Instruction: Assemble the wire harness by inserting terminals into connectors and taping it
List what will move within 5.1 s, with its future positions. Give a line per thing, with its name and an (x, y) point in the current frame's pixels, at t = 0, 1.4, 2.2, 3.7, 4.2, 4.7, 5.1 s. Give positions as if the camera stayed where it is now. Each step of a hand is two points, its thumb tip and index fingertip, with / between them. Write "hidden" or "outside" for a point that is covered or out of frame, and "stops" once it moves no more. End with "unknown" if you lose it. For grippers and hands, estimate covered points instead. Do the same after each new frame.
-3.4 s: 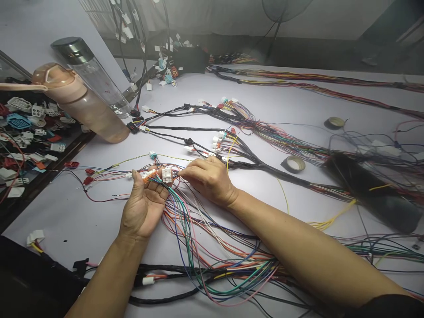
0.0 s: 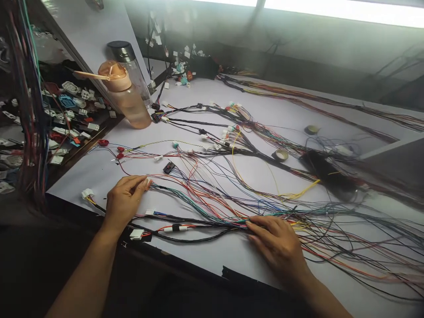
red-orange wire with terminal: hidden (209, 206) (218, 214) (143, 205) (157, 207) (169, 209) (177, 210)
left hand: (147, 181)/(148, 177) (192, 212)/(203, 200) (189, 212)/(204, 203) (149, 192)/(149, 204) unknown
right hand: (255, 232)/(248, 224) (218, 207)/(218, 210) (247, 195)/(242, 190) (228, 233)/(224, 221) (261, 228)/(256, 225) (257, 229)/(251, 221) (255, 232)/(251, 230)

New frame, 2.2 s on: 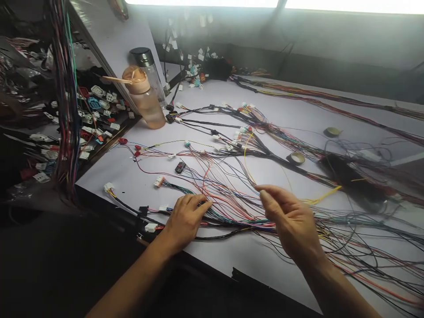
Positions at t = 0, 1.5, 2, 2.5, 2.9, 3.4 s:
red-orange wire with terminal: (229, 215) (159, 199) (171, 203) (182, 205) (189, 207) (182, 209)
left hand: (200, 211)/(215, 203) (165, 188)/(165, 200) unknown
right hand: (261, 196)/(254, 192) (239, 233)/(236, 221) (273, 232)/(268, 228) (269, 232)/(263, 224) (267, 235)/(262, 233) (245, 230)/(239, 220)

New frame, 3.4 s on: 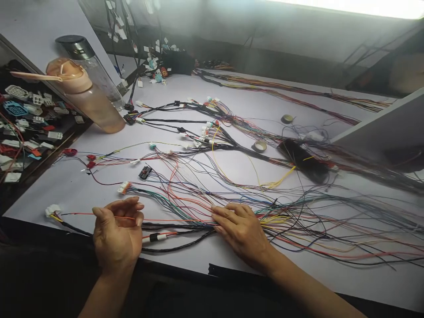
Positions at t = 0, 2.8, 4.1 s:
red-orange wire with terminal: (147, 221) (163, 229) (162, 226)
left hand: (99, 204)/(128, 204) (131, 192)/(151, 193) (161, 221)/(169, 210)
right hand: (217, 227)/(211, 217) (280, 236)/(281, 235) (211, 209)/(204, 202)

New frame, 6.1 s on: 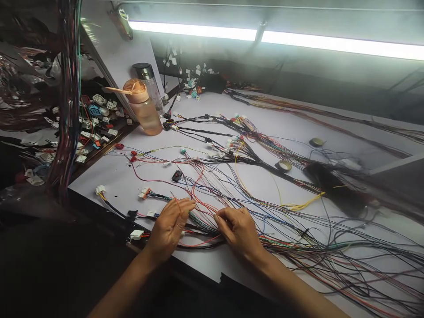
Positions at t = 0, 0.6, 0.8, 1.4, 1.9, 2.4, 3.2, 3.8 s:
red-orange wire with terminal: (189, 216) (173, 218) (173, 219) (174, 222) (174, 228) (191, 256) (225, 251) (200, 256)
left hand: (186, 214)/(195, 206) (153, 187)/(161, 186) (154, 187)/(161, 187) (156, 188)/(163, 187) (161, 193)/(167, 187) (186, 200)/(191, 206) (222, 239)/(231, 256) (188, 193)/(197, 189)
right hand: (217, 217)/(217, 223) (216, 219)/(216, 225) (216, 219)/(215, 226) (218, 219)/(216, 225) (217, 220)/(216, 226) (218, 223)/(217, 229) (219, 211)/(215, 227) (252, 281)/(248, 283)

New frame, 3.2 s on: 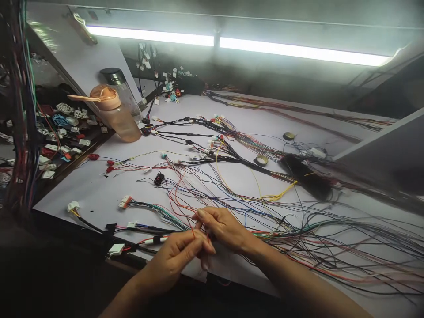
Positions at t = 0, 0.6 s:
red-orange wire with terminal: (205, 252) (183, 260)
left hand: (201, 240)/(211, 255) (169, 198)/(178, 194)
right hand: (198, 213)/(197, 229) (232, 276)/(229, 279)

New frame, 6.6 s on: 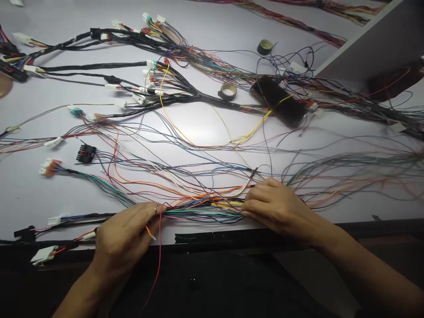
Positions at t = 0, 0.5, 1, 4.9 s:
red-orange wire with terminal: (160, 238) (164, 245) (167, 251) (184, 200)
thick orange wire with terminal: (150, 232) (150, 240) (151, 248) hidden
right hand: (245, 210)/(247, 213) (235, 210)/(242, 213) (240, 206)/(239, 203) unknown

